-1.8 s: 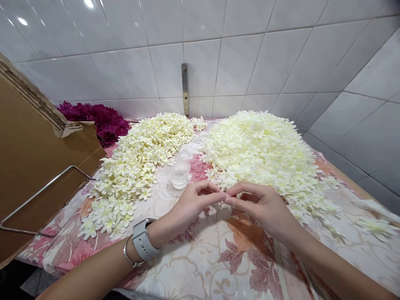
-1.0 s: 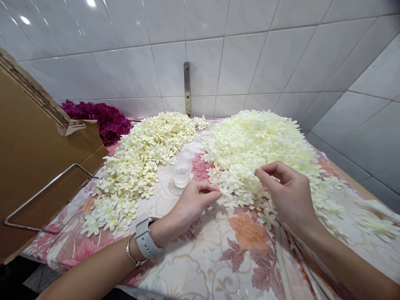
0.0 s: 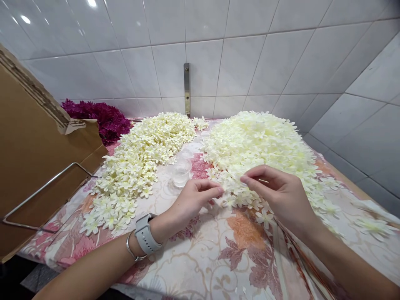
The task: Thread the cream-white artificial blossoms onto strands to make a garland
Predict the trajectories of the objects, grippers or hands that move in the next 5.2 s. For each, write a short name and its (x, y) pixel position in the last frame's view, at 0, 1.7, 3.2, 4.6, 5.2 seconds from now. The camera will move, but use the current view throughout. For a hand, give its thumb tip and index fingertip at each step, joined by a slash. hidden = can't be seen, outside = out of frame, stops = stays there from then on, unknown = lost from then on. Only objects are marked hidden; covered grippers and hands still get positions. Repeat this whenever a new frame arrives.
cream-white artificial blossom: hidden hidden (215, 208) (214, 200) (227, 200)
right hand: (241, 178)/(244, 185) (152, 190)/(151, 188) (171, 178)/(176, 177) (222, 208)/(207, 197) (231, 189)/(248, 207)

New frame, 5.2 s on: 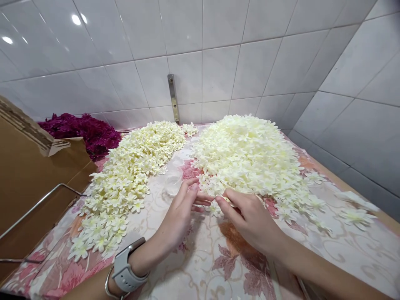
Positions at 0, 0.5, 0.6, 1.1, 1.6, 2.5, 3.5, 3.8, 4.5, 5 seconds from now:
cream-white artificial blossom: (215, 208) (216, 204) (217, 205) (217, 206) (216, 204) (215, 194) (215, 205) (218, 205) (212, 204) (213, 200)
left hand: (199, 181)/(202, 181) (200, 181)/(205, 184) (200, 182)/(205, 185) (200, 184)/(207, 188) (217, 202)/(220, 205) (204, 189)/(209, 187) (214, 197)/(219, 211) (222, 209)/(222, 219) (212, 199)/(203, 185) (175, 176)/(174, 181)
right hand: (218, 196)/(235, 213) (223, 192)/(217, 197) (222, 193)/(225, 207) (223, 192)/(209, 185) (213, 211)/(205, 191) (221, 190)/(240, 207) (216, 206)/(209, 204) (219, 204)/(223, 214) (216, 206)/(210, 208) (213, 200)/(221, 213)

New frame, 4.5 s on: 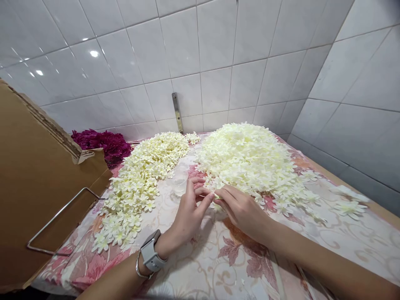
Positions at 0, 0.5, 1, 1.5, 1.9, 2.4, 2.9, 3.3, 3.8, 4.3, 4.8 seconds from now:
left hand: (215, 193)/(207, 182) (183, 176)/(182, 180) (180, 188)/(176, 182) (181, 177)/(182, 180) (201, 172)/(200, 175) (220, 191)/(218, 200) (220, 197)/(215, 194) (215, 193)/(214, 190) stops
right hand: (218, 199)/(214, 202) (216, 195)/(224, 207) (214, 206)/(215, 212) (215, 209)/(210, 210) (218, 202)/(209, 197) (218, 197)/(218, 195) (220, 191)/(221, 197) (218, 191)/(218, 195) (216, 195)/(217, 200) (217, 196)/(219, 200) (217, 193)/(221, 196)

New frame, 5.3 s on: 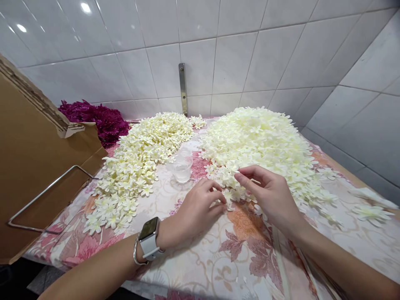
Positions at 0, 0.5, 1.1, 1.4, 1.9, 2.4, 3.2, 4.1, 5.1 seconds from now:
cream-white artificial blossom: (227, 198) (222, 187) (226, 180) (224, 186) stops
left hand: (227, 206)/(229, 204) (215, 191)/(221, 192) (222, 185)/(225, 180) (221, 186)/(222, 188) (221, 185)/(221, 187) (221, 185)/(221, 181) (221, 186)/(223, 186) (219, 185)/(221, 188) (218, 185)/(219, 189)
right hand: (234, 173)/(235, 177) (234, 173)/(235, 178) (229, 182)/(230, 186) (223, 188)/(224, 192) stops

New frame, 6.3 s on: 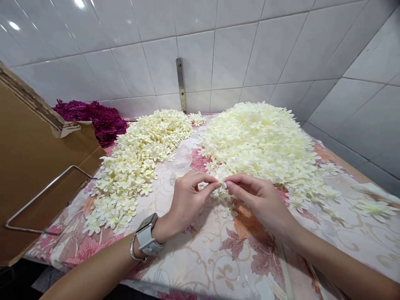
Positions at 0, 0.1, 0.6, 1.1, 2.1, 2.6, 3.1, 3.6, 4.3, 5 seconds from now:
left hand: (220, 183)/(220, 187) (220, 183)/(221, 185) (221, 184)/(222, 180) (222, 182)/(220, 183) (222, 181)/(223, 178) (223, 184)/(225, 186) (221, 184)/(223, 187) (224, 184)/(224, 183) (225, 185)/(225, 187) (217, 179)/(219, 184)
right hand: (226, 183)/(221, 188) (227, 182)/(221, 186) (225, 182)/(219, 184) (224, 187)/(221, 185) (224, 185)/(224, 189) (224, 186)/(229, 194) (224, 185)/(223, 191) (225, 184)/(229, 189) (224, 186)/(227, 193) (227, 179)/(232, 188)

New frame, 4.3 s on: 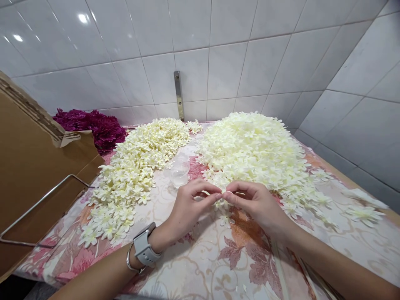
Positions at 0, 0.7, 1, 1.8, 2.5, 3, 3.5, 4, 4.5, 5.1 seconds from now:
cream-white artificial blossom: (223, 197) (219, 191) (222, 197) (221, 192) (220, 191) (222, 198) (223, 202) (219, 200) (213, 201) (208, 191)
cream-white artificial blossom: hidden hidden hidden hidden hidden hidden hidden (137, 180) (141, 173) (216, 189)
left hand: (222, 193)/(222, 194) (214, 187)/(216, 191) (221, 195)/(221, 194) (215, 191)/(213, 189) (216, 188)/(216, 190) (214, 196)/(220, 193) (222, 212)/(230, 212) (220, 207)/(226, 208) (215, 202)/(221, 203) (204, 179)/(215, 188)
right hand: (221, 194)/(224, 200) (224, 187)/(229, 195) (221, 192)/(227, 200) (223, 186)/(225, 192) (223, 186)/(220, 190) (233, 177)/(231, 177) (162, 166)/(159, 173) (133, 184)/(136, 179) (135, 178)/(139, 177) (217, 186)/(215, 185)

